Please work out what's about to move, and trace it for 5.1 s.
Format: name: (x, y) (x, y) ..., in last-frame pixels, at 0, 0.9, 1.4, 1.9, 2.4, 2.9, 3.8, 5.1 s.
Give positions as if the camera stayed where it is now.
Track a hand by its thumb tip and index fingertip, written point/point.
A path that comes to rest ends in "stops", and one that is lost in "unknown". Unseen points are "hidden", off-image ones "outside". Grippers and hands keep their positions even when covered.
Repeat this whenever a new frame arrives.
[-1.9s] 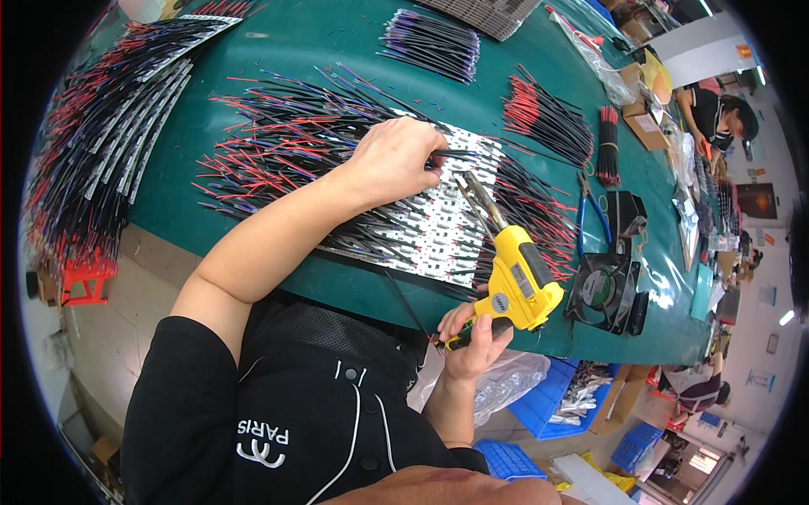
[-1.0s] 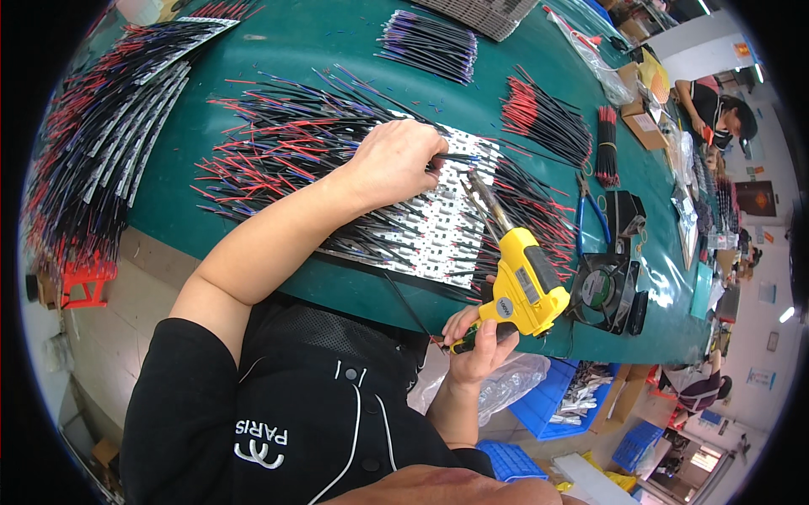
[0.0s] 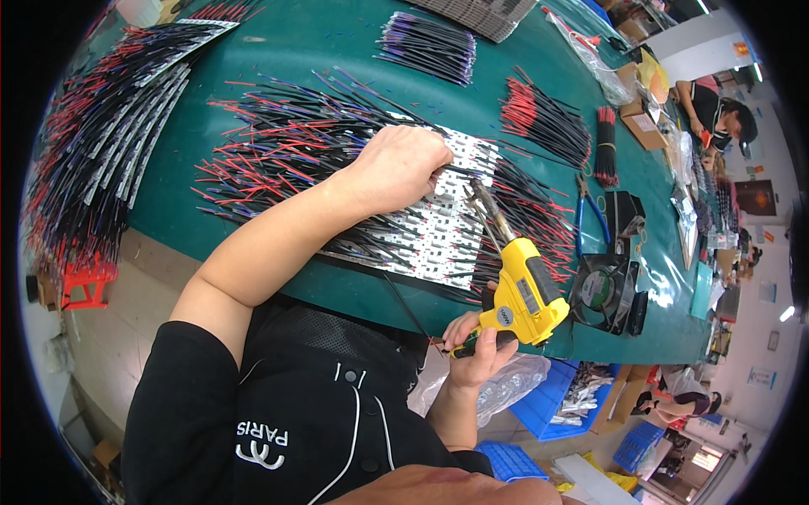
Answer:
yellow soldering gun: (525, 284) (510, 277) (503, 276) (507, 274) (532, 285) (546, 307) (505, 294) (506, 295)
bunch of blue-tipped black wires: (447, 167) (441, 160) (442, 162) (442, 162) (439, 160) (433, 125) (434, 168) (429, 163)
left hand: (430, 178)/(429, 168) (432, 173)/(430, 159) (429, 175)/(425, 163) (430, 174)/(426, 161) (435, 170)/(431, 156) (438, 134)/(437, 120) (423, 190)/(417, 179) (421, 185)/(421, 173)
right hand: (484, 325)/(500, 288) (479, 320)/(476, 297) (468, 318)/(472, 298) (472, 316)/(476, 291) (498, 328)/(502, 287) (518, 347)/(512, 303) (463, 332)/(473, 312) (464, 335)/(474, 314)

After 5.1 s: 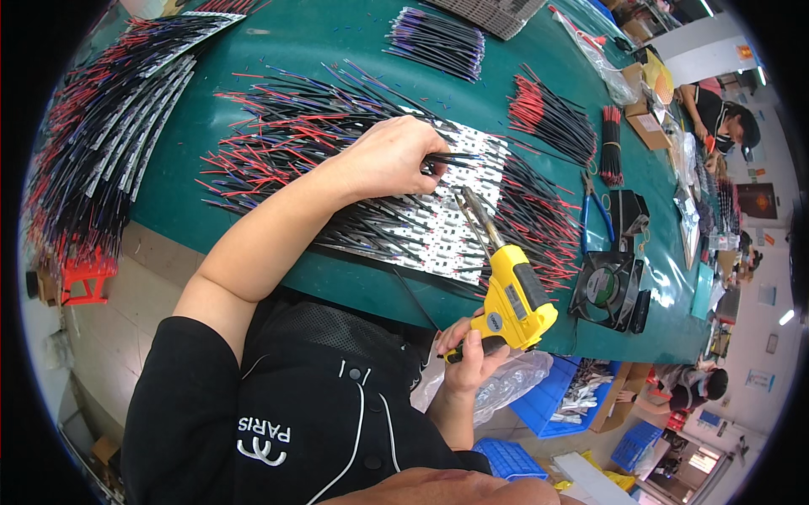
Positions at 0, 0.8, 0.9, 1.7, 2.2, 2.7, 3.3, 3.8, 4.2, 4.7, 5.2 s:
yellow soldering gun: (513, 290) (523, 296) (523, 296) (526, 313) (513, 306) (507, 301) (520, 311) (509, 307) (510, 310) (509, 312) (502, 308)
bunch of blue-tipped black wires: (439, 158) (445, 164) (442, 161) (439, 178) (439, 176) (439, 179) (435, 176) (440, 177) (444, 186) (442, 183) (440, 177)
left hand: (431, 179)/(431, 168) (438, 176)/(439, 162) (441, 167)/(438, 158) (439, 194)/(432, 182) (431, 198)/(427, 185) (428, 197)/(426, 184) (433, 193)/(429, 183) (431, 196)/(429, 185) stops
right hand: (472, 330)/(481, 309) (481, 332)/(494, 300) (482, 333)/(494, 300) (486, 347)/(498, 313) (468, 345)/(478, 323) (466, 340)/(477, 316) (479, 349)/(495, 315) (469, 347)/(479, 325) (470, 348)/(485, 317) (467, 350)/(484, 317) (463, 345)/(474, 324)

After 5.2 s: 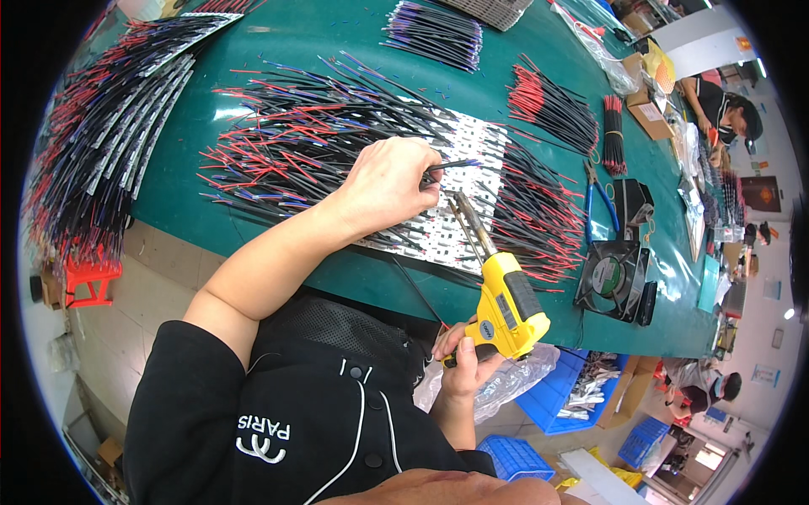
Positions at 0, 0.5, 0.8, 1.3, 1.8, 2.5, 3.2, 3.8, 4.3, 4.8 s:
yellow soldering gun: (506, 298) (529, 311) (535, 316) (520, 318) (507, 309) (519, 314) (505, 316) (515, 322) (503, 319) (516, 329)
bunch of blue-tipped black wires: (440, 165) (440, 160) (422, 109) (433, 186) (434, 185) (435, 186) (436, 188) stops
left hand: (431, 189)/(428, 177) (436, 176)/(432, 166) (427, 127)/(421, 109) (430, 203)/(424, 191) stops
right hand: (466, 337)/(478, 315) (484, 347)/(497, 317) (491, 350)/(501, 321) (478, 353)/(489, 319) (468, 348)/(479, 325) (475, 350)/(494, 313) (463, 355)/(476, 329) (472, 358)/(490, 316) (463, 354)/(468, 336) (467, 361)/(484, 330)

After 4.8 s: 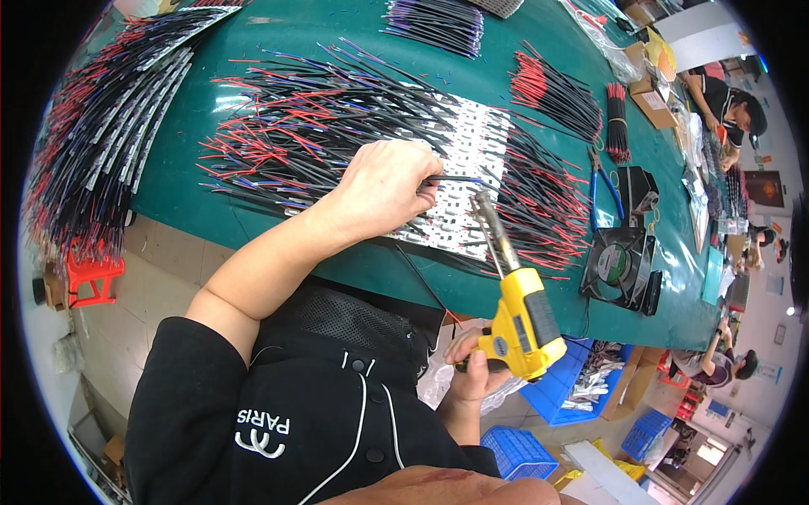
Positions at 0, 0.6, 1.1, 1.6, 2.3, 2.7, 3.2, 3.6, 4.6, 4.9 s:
yellow soldering gun: (522, 317) (537, 315) (520, 319) (511, 317) (530, 321) (526, 322) (503, 322) (518, 332) (518, 337) (506, 334)
bunch of blue-tipped black wires: (442, 178) (409, 106) (431, 192) (442, 185) (448, 187) (444, 184) (447, 187) (451, 191) (421, 215) (420, 215)
left hand: (428, 190)/(427, 179) (400, 123)/(409, 114) (422, 201)/(420, 192) (422, 205)/(418, 194) (426, 206)/(421, 192) (426, 196)/(425, 186) (425, 200)/(425, 187) (426, 201)/(428, 189) (419, 219)/(415, 214) (419, 218)/(414, 211)
right hand: (472, 349)/(489, 318) (493, 349)/(502, 318) (479, 353)/(492, 316) (469, 355)/(477, 329) (484, 357)/(499, 321) (482, 361)/(496, 323) (461, 359)/(474, 334) (472, 366)/(489, 332) (473, 370)/(486, 334) (462, 370)/(482, 334)

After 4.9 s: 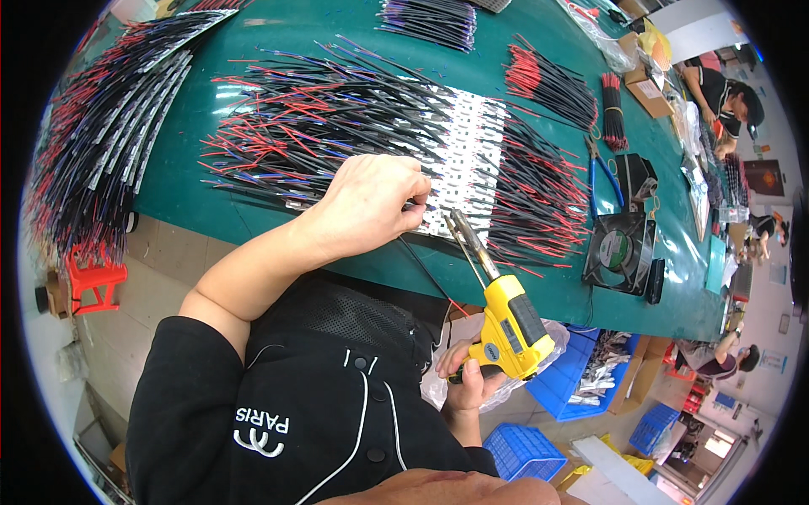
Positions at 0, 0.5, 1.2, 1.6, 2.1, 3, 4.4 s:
yellow soldering gun: (509, 322) (499, 324) (507, 323) (500, 321) (517, 327) (516, 329) (588, 337)
right hand: (467, 360)/(486, 323) (456, 362)/(477, 325) (465, 361)/(488, 324) (463, 359)/(473, 336) (472, 365)/(500, 324) (471, 366)/(493, 327) (540, 365)/(551, 326)

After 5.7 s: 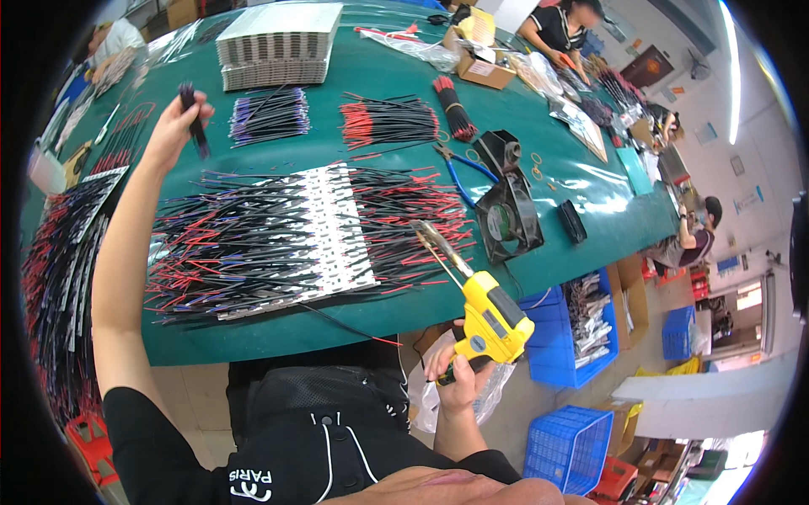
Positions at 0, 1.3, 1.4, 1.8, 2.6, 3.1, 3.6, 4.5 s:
yellow soldering gun: (489, 313) (458, 328) (457, 329) (450, 341) (430, 350) (438, 350) (433, 352) (447, 348)
thick bunch of blue-tipped black wires: (193, 119) (292, 241) (294, 249) (314, 274) (314, 275) (315, 276) (317, 279) (322, 279)
left hand: (196, 104)/(204, 98) (304, 247)/(299, 230) (304, 258)/(299, 240) (316, 285)/(308, 270) (312, 293)/(306, 278) stops
right hand: (456, 355)/(462, 320) (431, 371)/(428, 336) (432, 373)/(428, 337) (423, 386)/(422, 350) (410, 394)/(410, 366) (414, 394)/(421, 354) (413, 397)/(414, 362) (424, 391)/(425, 361)

